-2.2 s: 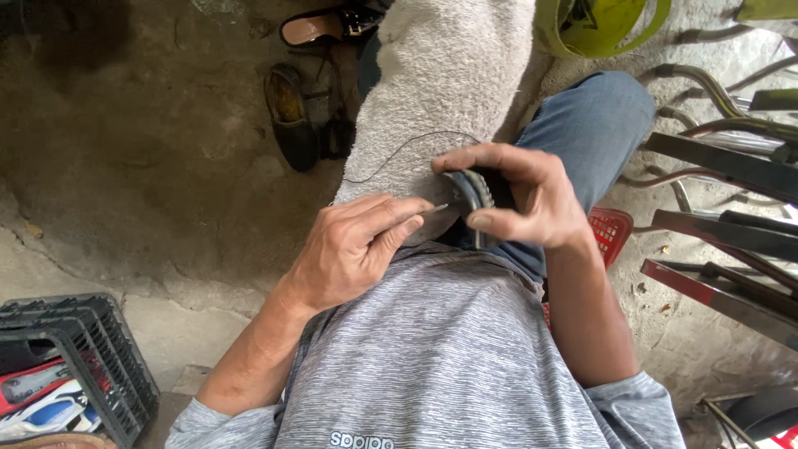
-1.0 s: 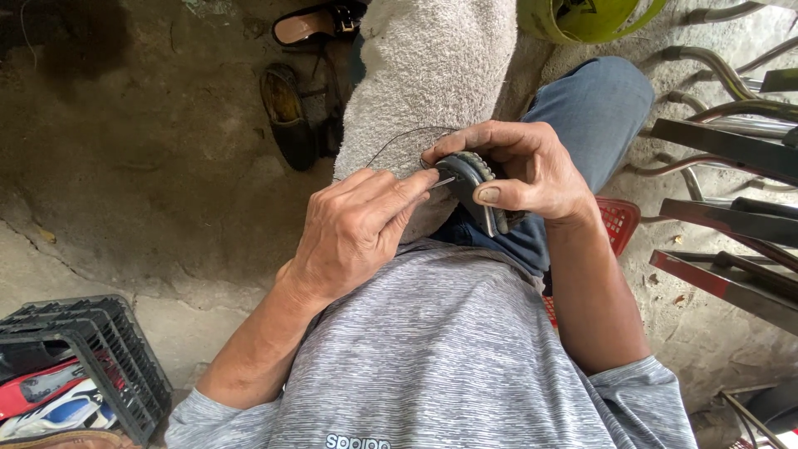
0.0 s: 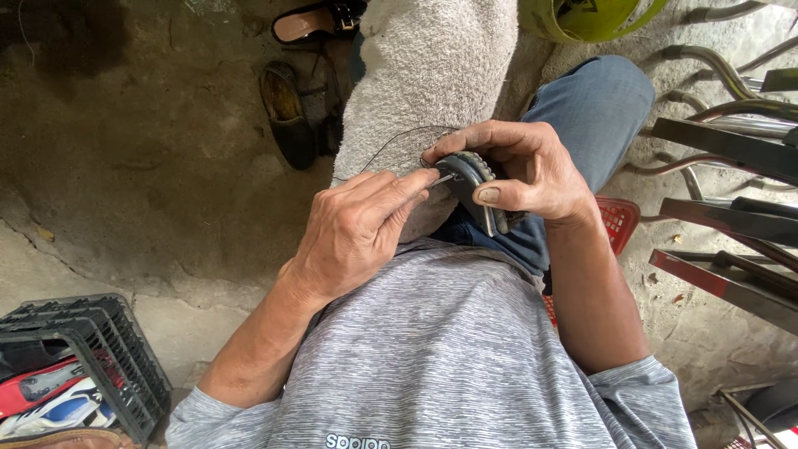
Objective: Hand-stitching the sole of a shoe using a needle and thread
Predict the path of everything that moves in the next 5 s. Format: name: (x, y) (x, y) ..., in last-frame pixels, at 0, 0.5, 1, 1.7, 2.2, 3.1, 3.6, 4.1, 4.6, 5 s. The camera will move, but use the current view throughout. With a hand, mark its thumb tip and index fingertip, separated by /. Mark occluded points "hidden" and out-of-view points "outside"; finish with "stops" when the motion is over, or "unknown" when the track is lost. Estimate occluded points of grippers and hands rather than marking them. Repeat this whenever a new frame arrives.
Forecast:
black leather loafer with stitched toe: (476, 187) (478, 187) (474, 191) (445, 213) (459, 214) (468, 212) (463, 204) (467, 212) (511, 242) (502, 247)
stitching awl with wooden handle: (426, 187) (428, 182) (301, 211) (361, 217) (169, 288) (355, 229) (316, 215) (321, 219) (381, 241) (403, 245)
black thread: (401, 133) (400, 135) (390, 140) (385, 146) (298, 238) (398, 141) (389, 157) (380, 154) (409, 209) (414, 135)
left hand: (416, 192)/(438, 179) (424, 189)/(442, 178) (318, 206)/(332, 189) (392, 204)/(397, 178) (161, 313)/(164, 284) (417, 243)/(387, 205) (378, 215)/(360, 194) (361, 191)/(356, 180) (396, 219)/(404, 214) (437, 236)/(448, 232)
right hand: (477, 203)/(443, 147) (471, 206)/(443, 149) (460, 208)/(441, 155) (397, 234)/(405, 182) (386, 225)/(397, 178) (509, 239)/(511, 242) (624, 268)/(640, 263) (380, 228)/(396, 170) (448, 267)/(505, 187) (434, 273)/(497, 190)

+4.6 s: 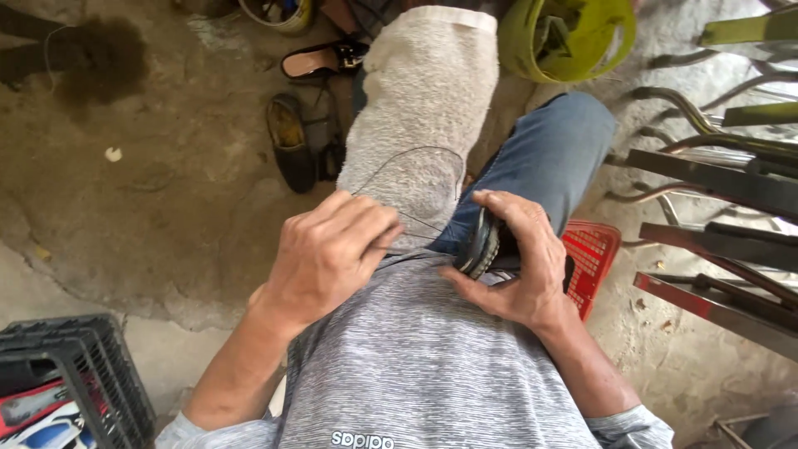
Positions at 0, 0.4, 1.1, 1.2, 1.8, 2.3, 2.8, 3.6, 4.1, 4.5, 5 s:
black leather loafer with stitched toe: (495, 246) (487, 249) (463, 225) (463, 225) (463, 225) (461, 230) (462, 233) (550, 247) (569, 250) (570, 251) (550, 249)
stitching awl with wooden handle: (380, 246) (400, 250) (98, 294) (75, 297) (263, 221) (328, 261) (334, 265) (475, 222) (598, 276) (605, 280) (544, 271)
black thread: (405, 218) (408, 152) (339, 224) (347, 221) (355, 211) (345, 236) (341, 243) (366, 219) (381, 204) stops
left hand: (394, 226)/(401, 222) (430, 242)/(440, 238) unknown
right hand: (440, 272)/(489, 199) (427, 277)/(482, 200) (507, 243)/(502, 232) (502, 252)/(500, 257) (595, 264)/(581, 282) (517, 247)/(539, 265) (532, 235)/(559, 263) (566, 304)/(618, 219) (648, 313)/(672, 224) (647, 313)/(672, 224) (608, 308)/(619, 212)

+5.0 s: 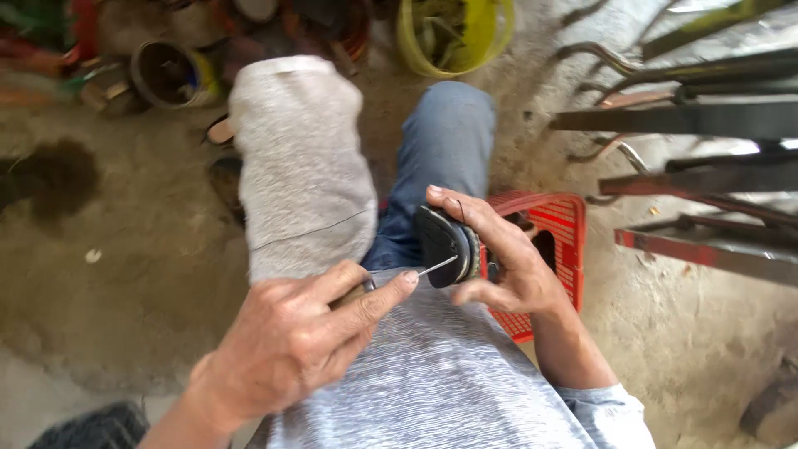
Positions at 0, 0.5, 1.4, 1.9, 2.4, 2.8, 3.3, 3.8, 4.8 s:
black leather loafer with stitched toe: (449, 246) (372, 234) (370, 237) (366, 238) (369, 236) (352, 236) (349, 238) (350, 242) (364, 243)
stitching awl with wooden handle: (372, 284) (275, 265) (234, 266) (249, 256) (260, 256) (239, 248) stops
black thread: (312, 231) (312, 231) (312, 231) (312, 231) (343, 238) (366, 244) (392, 250) (401, 250) (296, 238)
left hand: (377, 311)/(411, 280) (254, 296)/(279, 261) (252, 278)/(276, 244) (239, 266)/(258, 246) (256, 261)/(259, 262) (235, 254)/(254, 239) (249, 254)/(256, 240) (245, 250)/(268, 240) (242, 248)/(238, 265)
right hand: (461, 300)/(448, 203) (311, 273)/(298, 216) (281, 258)/(281, 216) (280, 260)/(276, 219) (317, 252)/(310, 213) (549, 253)/(548, 249) (408, 254)/(406, 249) (408, 238)/(399, 235) (324, 238)/(325, 245)

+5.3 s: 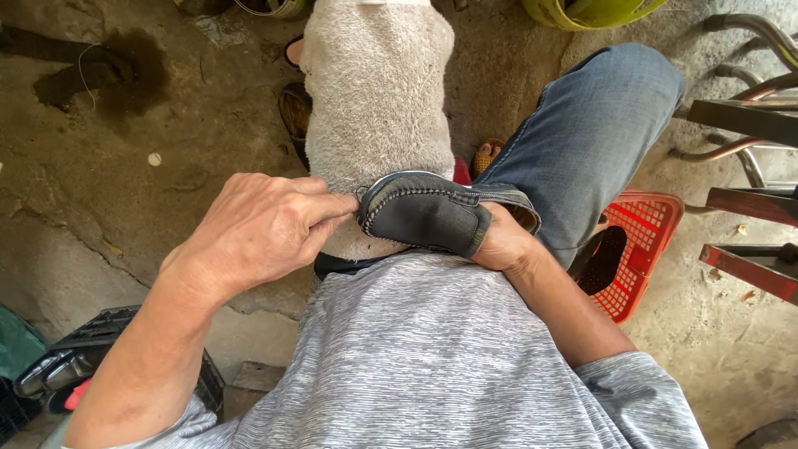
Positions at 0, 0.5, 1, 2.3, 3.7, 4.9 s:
black leather loafer with stitched toe: (443, 215) (441, 215) (444, 216) (450, 210) (414, 217) (446, 218)
stitching awl with wooden handle: (343, 212) (344, 214) hidden (212, 200) (147, 349) (340, 234)
black thread: (360, 191) (362, 191) (359, 191) (336, 208) (287, 219) (356, 155)
left hand: (331, 215)/(330, 223) (339, 218)/(340, 221) (347, 222)/(350, 202) (257, 222)/(209, 218) (150, 314)/(168, 341) (390, 228)/(363, 234)
right hand: (425, 207)/(421, 208) (424, 205)/(420, 199) (438, 215)/(431, 205) (493, 231)/(497, 239) (348, 222)/(348, 193) (518, 235)/(525, 251)

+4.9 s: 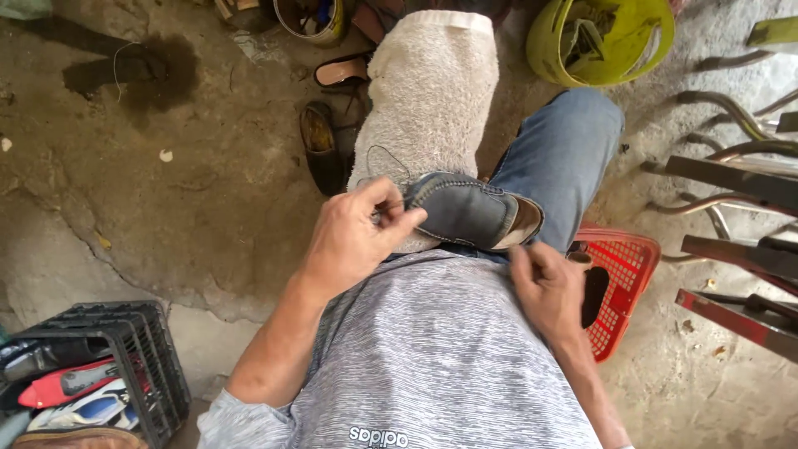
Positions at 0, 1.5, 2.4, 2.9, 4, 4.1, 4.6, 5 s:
black leather loafer with stitched toe: (474, 212) (522, 235) (537, 228) (522, 220) (522, 202) stops
stitching awl with wooden handle: (377, 218) (431, 246) (440, 234) (421, 231) (442, 225) (444, 223) (447, 222) (456, 224)
black thread: (387, 160) (443, 194) (490, 195) (474, 191) (484, 174) (485, 172) (488, 171) (493, 171)
left hand: (422, 217)/(396, 220) (477, 226)/(460, 243) (481, 216)/(484, 209) (473, 223)/(469, 202) (491, 214)/(494, 175) (490, 209)/(494, 173) (497, 204)/(499, 176) (505, 204)/(503, 173)
right hand: (521, 252)/(527, 268) (476, 268)/(527, 226) (476, 254)/(529, 228) (460, 236)/(501, 215) (510, 201)/(512, 167) (510, 196)/(511, 164) (512, 185)/(506, 168) (522, 185)/(513, 165)

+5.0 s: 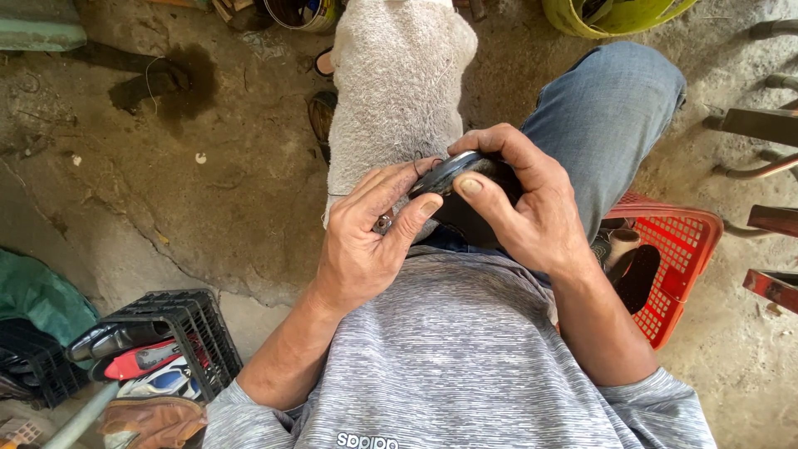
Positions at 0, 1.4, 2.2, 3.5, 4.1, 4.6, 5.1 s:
black leather loafer with stitched toe: (466, 195) (488, 194) (560, 288) (508, 297) (536, 279) (500, 262) (410, 206)
stitching awl with wooden handle: (383, 223) (393, 232) (432, 312) (409, 299) (447, 309) (277, 270) (113, 292)
black thread: (421, 162) (446, 155) (437, 208) (398, 210) (388, 211) (390, 262) (376, 196)
left hand: (436, 199)/(435, 163) (451, 216)/(449, 171) (506, 312)/(512, 257) (468, 288)/(430, 322) (492, 266)/(491, 261) (347, 290)/(335, 298) (106, 283)/(87, 274)
right hand: (459, 175)/(455, 152) (473, 202)/(497, 139) (532, 324)/(574, 252) (454, 312)/(468, 256) (499, 313)/(557, 235) (446, 285)/(489, 221) (381, 226)/(395, 167)

